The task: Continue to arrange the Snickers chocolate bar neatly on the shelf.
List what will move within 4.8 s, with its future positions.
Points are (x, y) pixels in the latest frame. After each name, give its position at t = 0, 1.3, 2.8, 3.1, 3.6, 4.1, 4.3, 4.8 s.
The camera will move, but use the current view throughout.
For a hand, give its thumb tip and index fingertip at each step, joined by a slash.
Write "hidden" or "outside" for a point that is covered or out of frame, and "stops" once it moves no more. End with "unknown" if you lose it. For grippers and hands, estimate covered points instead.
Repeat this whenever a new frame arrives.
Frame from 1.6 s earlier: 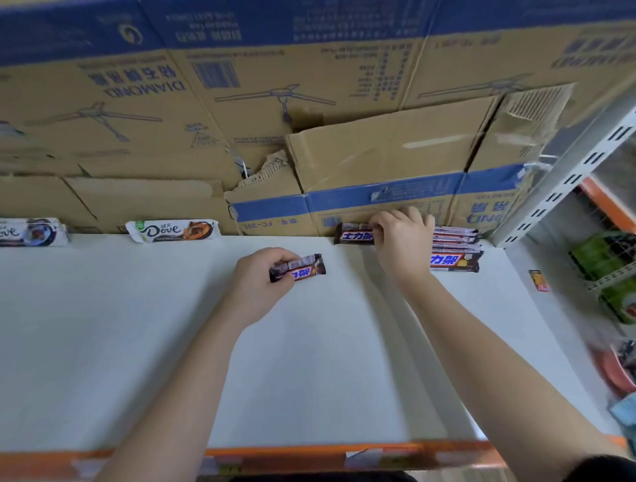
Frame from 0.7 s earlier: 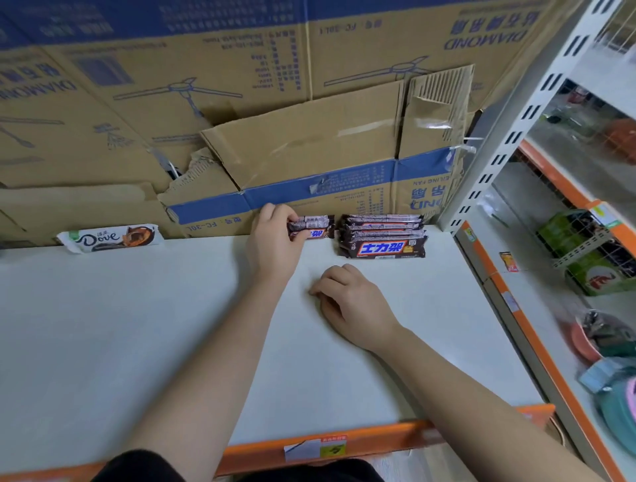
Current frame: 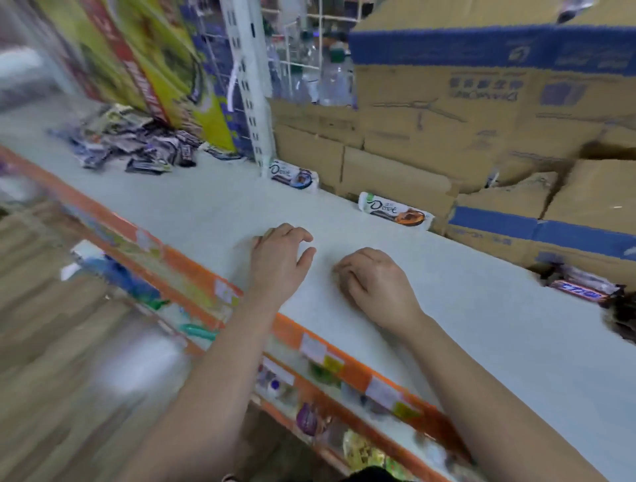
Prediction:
small brown Snickers bar: hidden (75, 146) (189, 203) (253, 241) (410, 279) (519, 289) (551, 294) (568, 289)
brown Snickers bar: hidden (170, 146) (233, 229) (294, 291) (465, 354) (583, 365) (611, 361) (624, 355)
left hand: (309, 250)/(307, 241) (84, 166)/(88, 161) (191, 216)/(195, 201) (252, 241)/(257, 239) (406, 278)/(411, 276) (510, 286)/(519, 279) (539, 291)/(549, 282) (563, 290)/(557, 273)
right hand: (353, 275)/(341, 271) (169, 154)/(175, 158) (233, 242)/(237, 239) (298, 304)/(303, 300) (471, 375)/(476, 362) (597, 387)/(597, 374) (621, 380)/(620, 366) (626, 366)/(625, 355)

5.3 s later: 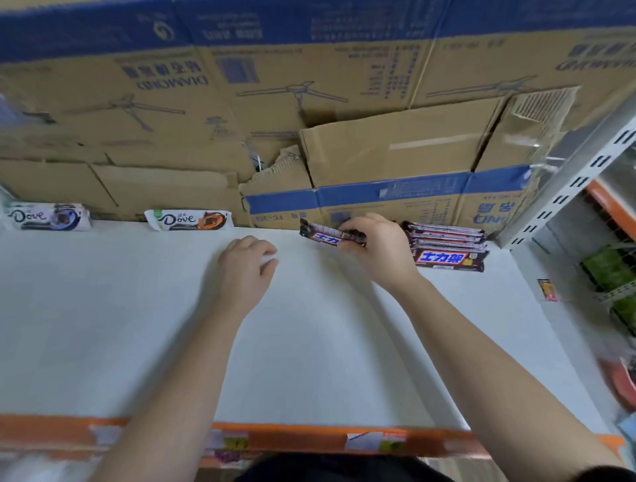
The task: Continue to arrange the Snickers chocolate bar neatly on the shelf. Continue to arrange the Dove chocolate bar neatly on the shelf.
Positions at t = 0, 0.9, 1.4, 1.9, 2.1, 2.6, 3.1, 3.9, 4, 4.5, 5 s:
brown Snickers bar: (332, 236) (304, 230) stops
left hand: (271, 259)/(273, 253) (256, 268)/(260, 259) (246, 275)/(250, 262) (22, 354)/(27, 336) outside outside outside outside outside outside outside
right hand: (343, 247)/(341, 232) (326, 233)/(315, 223) (285, 272)/(277, 272) (88, 325)/(72, 327) outside outside outside outside outside outside outside

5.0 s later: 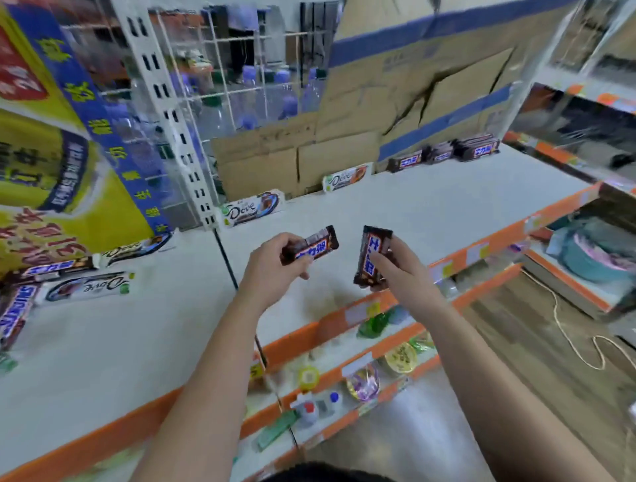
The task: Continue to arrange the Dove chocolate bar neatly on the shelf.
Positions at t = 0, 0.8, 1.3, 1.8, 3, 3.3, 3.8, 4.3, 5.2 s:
small brown Snickers bar: (373, 256) (457, 195) (423, 163) (451, 157) (463, 145) (463, 145) (463, 145) hidden hidden
small brown Snickers bar: (310, 246) (401, 185) (389, 185) (414, 175) (447, 161) stops
left hand: (307, 258)/(307, 248) (403, 185)/(401, 183) (391, 184)/(390, 181) (419, 173)/(415, 171) (451, 163)/(447, 154) (451, 161)/(444, 152) (442, 161)/(435, 156) (378, 217)/(364, 229) (86, 400)/(78, 398)
right hand: (372, 254)/(370, 255) (462, 198)/(459, 194) (435, 163)/(428, 160) (458, 157)/(450, 155) (477, 171)/(471, 171) (478, 172)/(472, 171) (470, 167)/(463, 169) (393, 215)/(381, 216) (123, 338)/(111, 336)

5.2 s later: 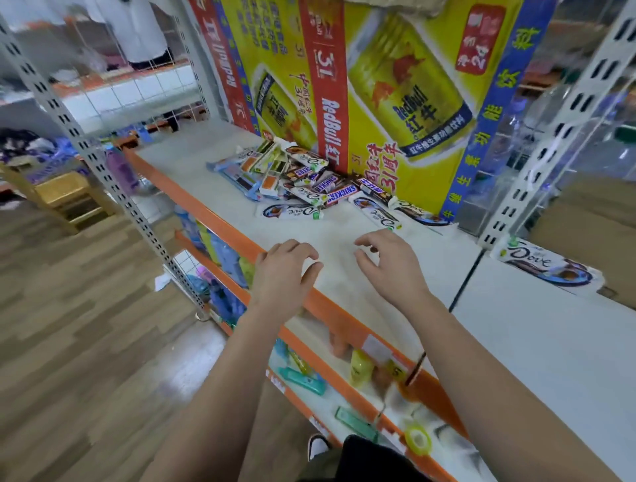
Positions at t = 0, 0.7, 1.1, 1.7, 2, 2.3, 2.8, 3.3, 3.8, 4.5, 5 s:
white and blue Dove bar: (290, 211) (290, 211) (297, 217) (380, 237) (451, 278) (516, 301) (522, 291) (541, 269) (552, 269) (543, 267) (543, 267)
white and orange Dove bar: (308, 196) (308, 196) (321, 200) (465, 283) (566, 362) outside (635, 374) outside outside outside outside
left hand: (318, 260)/(316, 255) (272, 207)/(274, 204) (294, 221)/(296, 201) (377, 243)/(381, 228) (467, 272)/(460, 247) (513, 300)/(513, 274) (507, 285)/(501, 264) (521, 269)/(515, 249) (535, 279)/(548, 263) (607, 346)/(608, 333) (593, 340)/(593, 326)
right hand: (358, 250)/(355, 243) (303, 199)/(318, 188) (322, 210)/(332, 197) (489, 262)/(485, 265) (577, 342)/(587, 334) outside (633, 376)/outside (629, 363)/outside outside outside outside

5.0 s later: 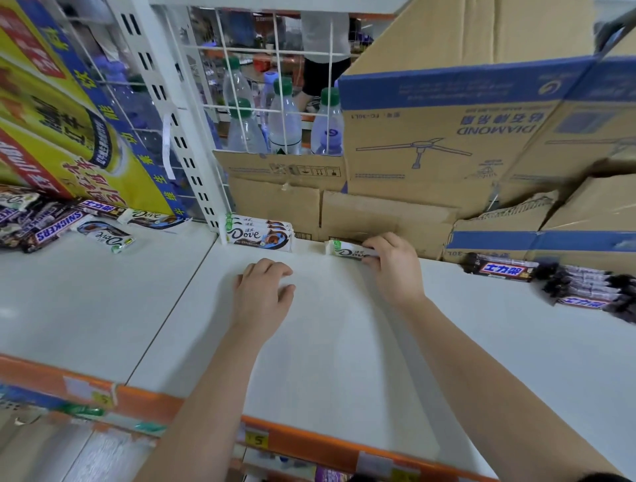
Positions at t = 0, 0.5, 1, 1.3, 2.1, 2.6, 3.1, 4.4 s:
white and orange Dove bar: (358, 252) (328, 240) (329, 243) (330, 241) (344, 244) stops
white and orange Dove bar: (358, 244) (327, 231) (328, 232) (328, 230) hidden hidden hidden hidden
white and blue Dove bar: (103, 235) (103, 235) (103, 235) (103, 235) (103, 235) (120, 234) (173, 255) (242, 235)
white and blue Dove bar: (156, 220) (156, 220) (156, 220) (156, 220) (156, 220) (156, 220) (157, 223) (180, 264)
left hand: (288, 284)/(289, 272) (261, 281)/(263, 268) (259, 282)/(261, 269) (249, 288)/(250, 274) (50, 266)/(52, 254) (71, 230)/(80, 223) (148, 228)/(157, 212) (157, 265)/(167, 250)
right hand: (372, 261)/(367, 250) (342, 248)/(339, 239) (343, 248)/(341, 242) (347, 244)/(340, 240) (107, 251)/(123, 242) (125, 252)/(133, 239) (183, 256)/(188, 260) (249, 243)/(243, 232)

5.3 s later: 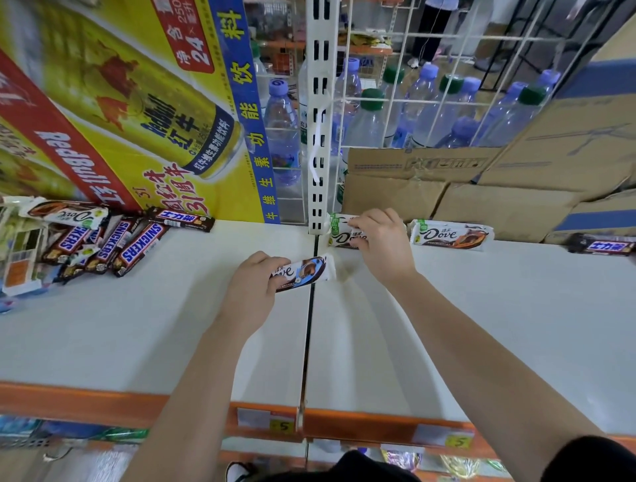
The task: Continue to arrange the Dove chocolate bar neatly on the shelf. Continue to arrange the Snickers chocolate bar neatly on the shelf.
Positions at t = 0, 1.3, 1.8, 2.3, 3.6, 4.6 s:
white and blue Dove bar: (358, 235) (375, 235) hidden hidden hidden hidden
white and blue Dove bar: (298, 273) (363, 243) stops
brown Snickers bar: (112, 244) (112, 244) (112, 244) (112, 244) (171, 264) (557, 330)
brown Snickers bar: (139, 246) (139, 246) (139, 246) (138, 253) (236, 296) outside
left hand: (278, 271)/(286, 257) (329, 239)/(328, 239) (116, 285)/(119, 276) (69, 276)/(84, 266) (152, 262)/(167, 265) (580, 310)/(564, 314)
right hand: (359, 242)/(354, 227) (369, 284)/(367, 279) (181, 268)/(167, 259) (143, 269)/(135, 245) (235, 314)/(242, 274) outside

